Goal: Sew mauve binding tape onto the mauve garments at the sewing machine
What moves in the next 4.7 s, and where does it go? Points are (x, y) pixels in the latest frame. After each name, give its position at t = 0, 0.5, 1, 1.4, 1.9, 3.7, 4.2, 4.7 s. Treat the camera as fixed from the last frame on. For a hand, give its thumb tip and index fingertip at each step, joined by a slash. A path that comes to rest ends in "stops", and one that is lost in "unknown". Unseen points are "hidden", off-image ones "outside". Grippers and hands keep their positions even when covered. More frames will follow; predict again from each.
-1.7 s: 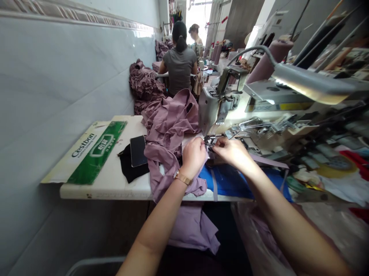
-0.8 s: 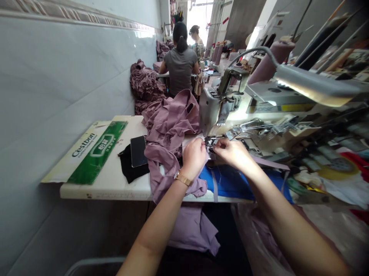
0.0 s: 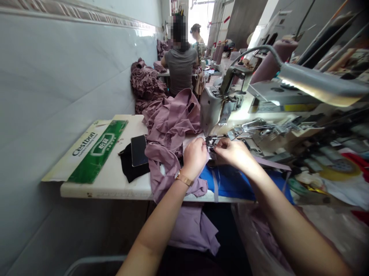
mauve garment: (165, 176) (165, 176) (165, 176) (165, 176) (165, 176) (169, 184) (169, 189) (167, 185)
thin metal tweezers: (212, 147) (212, 147) (212, 147) (212, 146) (213, 143) (304, 106) hidden hidden
left hand: (202, 145)/(205, 146) (202, 145)/(206, 146) (200, 142)/(202, 144) (203, 142)/(205, 141) (203, 139)/(202, 139) (150, 171)/(151, 169) (165, 169)/(169, 169) (203, 176)/(204, 175)
right hand: (217, 148)/(218, 151) (218, 149)/(219, 152) (216, 147)/(216, 150) (216, 146)/(217, 150) (214, 145)/(216, 149) (333, 81)/(312, 92) (295, 94)/(308, 101) (277, 165)/(268, 160)

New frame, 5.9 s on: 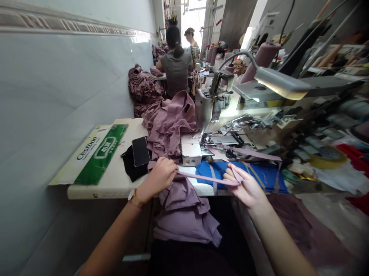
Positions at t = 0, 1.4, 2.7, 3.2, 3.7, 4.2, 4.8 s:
mauve garment: (179, 192) (187, 166) (179, 188) (178, 190) (178, 190) (178, 190) (181, 197)
mauve binding tape: (208, 179) (199, 150) (213, 166) (197, 159) (217, 169) (226, 170) (211, 166)
left hand: (176, 171)/(178, 173) (160, 120)/(164, 120) (205, 162)/(202, 165) (172, 180)/(178, 175) (116, 131)/(117, 133) (116, 135)/(115, 138) (186, 172)/(186, 175)
right hand: (230, 166)/(233, 168) (204, 158)/(203, 160) (211, 183)/(207, 186) (215, 176)/(210, 172) (216, 191)/(211, 188) (229, 188)/(227, 190) (198, 180)/(195, 182)

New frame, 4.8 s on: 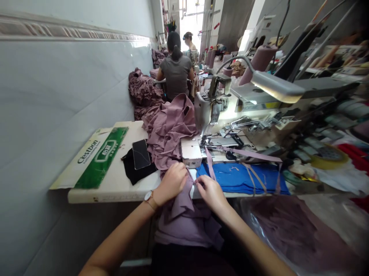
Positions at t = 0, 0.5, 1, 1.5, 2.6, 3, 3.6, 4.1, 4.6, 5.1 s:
mauve garment: (181, 199) (180, 202) (180, 190) (181, 192) (180, 192) (180, 188) (179, 183) (179, 186) (183, 192) (183, 192)
mauve binding tape: (210, 167) (211, 170) (210, 164) (203, 147) (201, 149) (239, 160) (224, 149) (221, 150) stops
left hand: (186, 174)/(185, 177) (199, 191)/(201, 184) (214, 166)/(214, 166) (185, 150)/(187, 152) (194, 153)/(194, 151) (192, 147)/(197, 148) (180, 142)/(181, 144) (192, 153)/(193, 147) (202, 151)/(200, 148) (194, 145)/(196, 149)
right hand: (198, 182)/(195, 184) (230, 157)/(225, 156) (219, 147)/(217, 147) (232, 161)/(228, 160) (223, 153)/(224, 156) (285, 184)/(296, 190) (237, 156)/(239, 159) (230, 154)/(229, 149) (227, 146)/(225, 149) (225, 147)/(225, 151)

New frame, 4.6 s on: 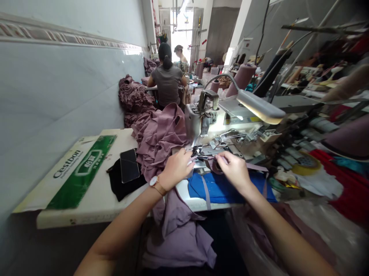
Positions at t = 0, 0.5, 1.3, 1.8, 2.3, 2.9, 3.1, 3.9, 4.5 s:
mauve garment: (174, 209) (175, 208) (174, 208) (174, 209) (175, 211) (172, 208) (176, 206) (180, 206) (177, 200)
mauve binding tape: (211, 159) (210, 160) (220, 161) (225, 171) (207, 160) (224, 165) (218, 162) (217, 163) (204, 161)
left hand: (193, 162)/(191, 158) (186, 156)/(188, 160) (180, 162)/(179, 164) (191, 157)/(191, 160) (190, 162)/(191, 162) (183, 162)/(184, 166) (186, 158)/(186, 160) (172, 183)/(182, 182) (178, 177)/(179, 182)
right hand: (218, 157)/(216, 159) (216, 157)/(216, 161) (238, 165)/(239, 167) (244, 182)/(244, 184) (210, 160)/(211, 164) (239, 172)/(241, 176) (229, 166)/(231, 171) (228, 171)/(230, 174) (207, 160)/(211, 163)

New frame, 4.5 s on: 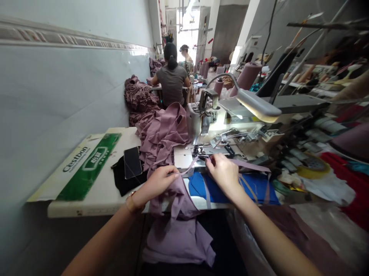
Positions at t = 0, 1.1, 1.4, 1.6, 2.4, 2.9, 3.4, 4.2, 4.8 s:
mauve garment: (177, 196) (183, 189) (183, 190) (183, 191) (182, 193) (182, 192) (181, 196) stops
mauve binding tape: (205, 159) (229, 171) (220, 167) (215, 163) (211, 160) (206, 158) (206, 158) (205, 158) (226, 163)
left hand: (178, 175)/(179, 179) (191, 153)/(192, 154) (189, 153)/(191, 154) (184, 150)/(187, 150) (192, 156)/(192, 159) (187, 151)/(188, 149) (193, 155)/(195, 155) (176, 149)/(177, 151) (190, 154)/(192, 155)
right hand: (208, 159)/(212, 162) (257, 187)/(256, 185) (230, 169)/(229, 168) (223, 168)/(223, 165) (217, 156)/(216, 161) (214, 159)/(214, 161) (213, 158)/(214, 161) (211, 157)/(213, 162) (252, 168)/(253, 172)

